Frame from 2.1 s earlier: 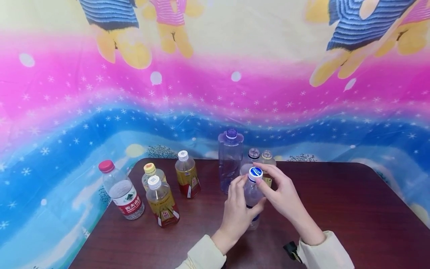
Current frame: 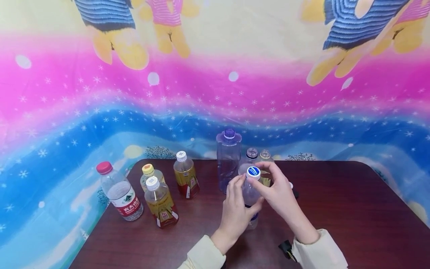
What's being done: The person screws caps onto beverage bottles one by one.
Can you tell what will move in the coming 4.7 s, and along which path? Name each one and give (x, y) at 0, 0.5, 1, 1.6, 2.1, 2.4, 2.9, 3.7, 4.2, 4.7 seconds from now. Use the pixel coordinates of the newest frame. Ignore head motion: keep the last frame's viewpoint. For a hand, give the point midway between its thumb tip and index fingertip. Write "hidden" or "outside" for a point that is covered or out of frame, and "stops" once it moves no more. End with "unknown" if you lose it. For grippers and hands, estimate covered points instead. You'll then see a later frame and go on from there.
Pepsi bottle with blue label: (251, 202) (252, 203) (251, 202) (252, 202) (252, 202) (252, 203) (233, 195) (200, 181) stops
blue and white cap: (253, 173) (254, 174) (254, 172) (254, 173) (253, 173) (253, 173) (231, 165) (196, 154) stops
left hand: (257, 188) (257, 190) (257, 188) (257, 189) (258, 189) (257, 189) (235, 181) (200, 170) stops
right hand: (254, 171) (254, 172) (256, 172) (255, 172) (254, 173) (254, 173) (272, 165) (302, 190) (299, 195) (296, 198)

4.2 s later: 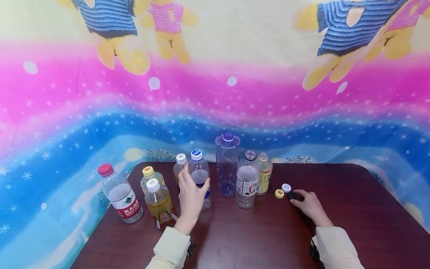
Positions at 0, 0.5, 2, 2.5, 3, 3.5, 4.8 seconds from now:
clear bottle with white and black label: (247, 181) (247, 181) (247, 181) (248, 181) (248, 186) (250, 199) (250, 202)
black cap: (292, 195) (290, 198) (298, 196) (291, 187) (279, 179) (264, 170) (254, 174)
left hand: (200, 171) (198, 173) (248, 171) (249, 172) (251, 178) (253, 190) (254, 195)
right hand: (297, 196) (294, 200) (302, 197) (293, 188) (280, 176) (268, 171) (254, 172)

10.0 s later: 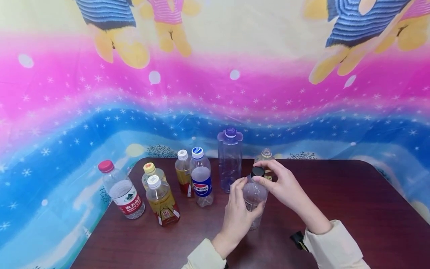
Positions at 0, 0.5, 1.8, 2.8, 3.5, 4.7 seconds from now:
black cap: (257, 173) (260, 172) (267, 171) stops
tall translucent purple bottle: (230, 160) (230, 160) (230, 160) (230, 160) (230, 160) (235, 177)
white cap with printed top: hidden hidden hidden (290, 185) (292, 188) (296, 165)
left hand: (258, 192) (258, 190) (262, 191) (234, 155) (229, 153) (234, 171)
right hand: (256, 172) (258, 174) (269, 167) (297, 184) (294, 188) (298, 163)

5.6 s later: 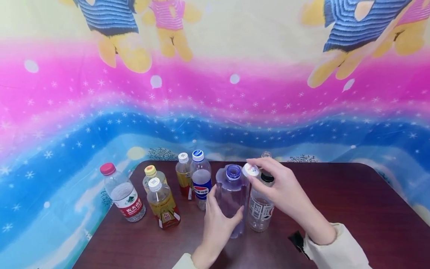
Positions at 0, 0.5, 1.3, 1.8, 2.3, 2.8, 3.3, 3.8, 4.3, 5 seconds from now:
white cap with printed top: (251, 170) (237, 171) stops
right hand: (251, 170) (237, 171) stops

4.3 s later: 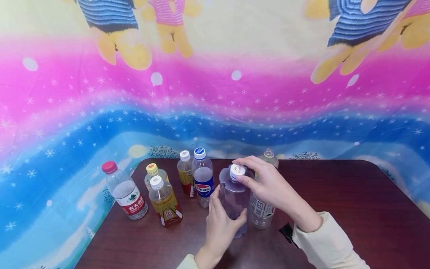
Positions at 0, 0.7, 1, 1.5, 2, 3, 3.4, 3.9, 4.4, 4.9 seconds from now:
tall translucent purple bottle: (234, 199) (234, 199) (234, 199) (234, 199) (233, 191) (236, 160) (232, 157) stops
white cap with printed top: (237, 171) (237, 170) (237, 171) (238, 171) (233, 162) (237, 132) (233, 130) stops
left hand: (235, 199) (235, 199) (235, 199) (234, 197) (232, 189) (235, 156) (231, 153) (231, 153) (245, 155) (266, 158)
right hand: (238, 171) (238, 171) (237, 171) (237, 170) (275, 153) (293, 189) (289, 191) stops

